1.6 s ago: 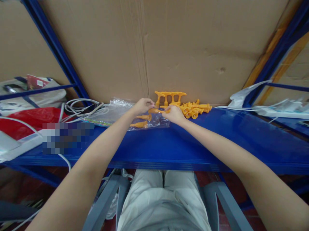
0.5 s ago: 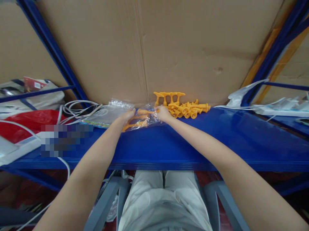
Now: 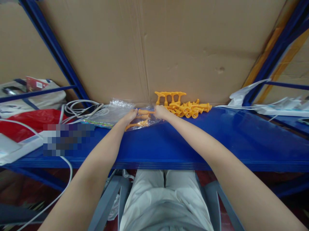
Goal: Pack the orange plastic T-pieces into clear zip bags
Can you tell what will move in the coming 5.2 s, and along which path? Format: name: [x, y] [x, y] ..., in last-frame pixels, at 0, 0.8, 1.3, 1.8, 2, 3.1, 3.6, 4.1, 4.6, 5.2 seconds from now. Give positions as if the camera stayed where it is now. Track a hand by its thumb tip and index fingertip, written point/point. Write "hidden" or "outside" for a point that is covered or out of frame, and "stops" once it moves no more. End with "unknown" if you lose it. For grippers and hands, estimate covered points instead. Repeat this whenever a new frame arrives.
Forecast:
orange plastic T-piece: [147, 112] [148, 115] [146, 114] [144, 116] [143, 117] [146, 115] stops
orange plastic T-piece: hidden hidden hidden hidden hidden hidden [170, 111] [167, 109] [170, 101] [170, 112]
left hand: [141, 107]/[142, 113] [143, 110]/[143, 111] [144, 108]/[144, 109] [138, 111]/[136, 112] [141, 116]/[137, 118] [141, 115]/[140, 119] [140, 115]/[140, 119] [141, 115]/[140, 119] [133, 112]/[132, 114] [135, 114]/[130, 116]
right hand: [152, 117]/[151, 113] [155, 116]/[153, 114] [153, 114]/[152, 112] [152, 114]/[153, 115] [149, 117]/[149, 119] [157, 113]/[151, 112] [168, 116]/[165, 113] [169, 109]/[168, 105] [167, 102]/[169, 95] [166, 114]/[164, 109]

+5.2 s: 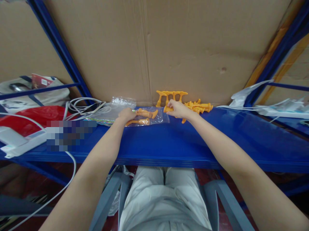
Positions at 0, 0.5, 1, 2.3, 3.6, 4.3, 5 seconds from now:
orange plastic T-piece: [171, 111] [163, 115] [159, 116] [153, 118] hidden hidden hidden
orange plastic T-piece: hidden hidden hidden hidden [176, 105] [175, 110] [168, 114]
left hand: [137, 113]/[132, 115] [140, 114]/[137, 118] [139, 114]/[137, 118] [144, 110]/[137, 116] [139, 109]/[132, 114] [139, 110]/[133, 114] [140, 110]/[135, 116]
right hand: [167, 113]/[166, 108] [164, 117]/[160, 117] [163, 118]/[162, 119] [160, 118]/[163, 121] [176, 101]/[176, 95] [170, 105]/[171, 100] [171, 115]/[170, 116]

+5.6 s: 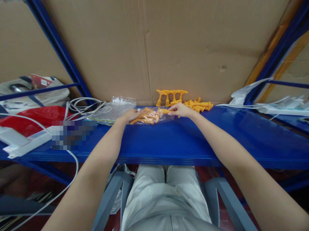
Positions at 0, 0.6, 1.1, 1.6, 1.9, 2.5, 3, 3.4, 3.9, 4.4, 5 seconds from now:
clear zip bag with colorful header: [150, 116] [152, 116] [153, 117] [153, 117] [153, 116] [153, 117] [153, 116] [154, 118] [156, 124] stops
orange plastic T-piece: [166, 112] [162, 116] [159, 116] [159, 116] [158, 116] [155, 116] hidden hidden hidden hidden hidden
left hand: [143, 111]/[139, 117] [151, 106]/[145, 114] [151, 111]/[144, 114] [152, 111]/[150, 109] [153, 110]/[152, 111] [154, 110]/[153, 112] [151, 112]/[152, 112] [150, 107]/[149, 113] [148, 110]/[148, 113] [147, 112]/[147, 112] [149, 113]/[149, 112]
right hand: [168, 115]/[166, 115] [163, 117]/[162, 115] [167, 111]/[167, 112] [165, 115]/[166, 114] [164, 114]/[166, 113] [163, 117]/[165, 115] [162, 109]/[164, 112] [169, 108]/[168, 110] [168, 108]/[172, 114] [170, 114]/[170, 111] [169, 114]/[168, 112]

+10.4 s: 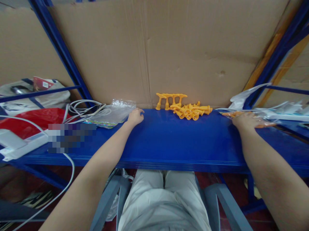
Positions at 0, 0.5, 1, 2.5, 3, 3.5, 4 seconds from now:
stack of clear zip bags: [111, 114] [111, 114] [111, 114] [121, 120] [120, 120] [120, 120] [122, 124]
left hand: [141, 115]/[144, 113] [130, 118]/[121, 112] [125, 117]/[122, 115] [151, 120]/[156, 120] [148, 115]/[152, 117] [150, 113]/[157, 111] [136, 127]/[137, 113]
right hand: [236, 116]/[247, 111] [231, 114]/[239, 112] [232, 113]/[237, 111] [176, 120]/[174, 119] [176, 118]/[174, 117] [171, 113]/[169, 102] [171, 110]/[171, 113]

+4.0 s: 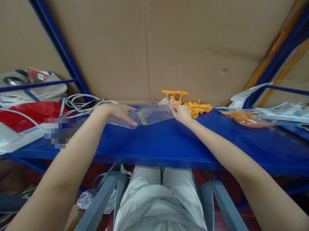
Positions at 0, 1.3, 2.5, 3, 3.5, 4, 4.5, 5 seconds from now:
clear zip bag with colorful header: [157, 114] [187, 70] [156, 121] [154, 119] [162, 118] [157, 114] [153, 114] [150, 115]
stack of clear zip bags: [121, 120] [155, 112] [113, 109] stops
left hand: [135, 123]/[136, 110] [165, 120]/[163, 119] [129, 113]/[127, 111] [138, 102]/[136, 101] [167, 124]/[163, 120] [144, 118]/[144, 120] [152, 120]/[142, 121] [165, 118]/[155, 116]
right hand: [171, 107]/[170, 110] [188, 94]/[184, 100] [177, 119]/[170, 113] [174, 115]/[171, 114] [175, 114]/[172, 112] [179, 112]/[175, 108] [180, 114]/[180, 112] [180, 117]/[178, 115]

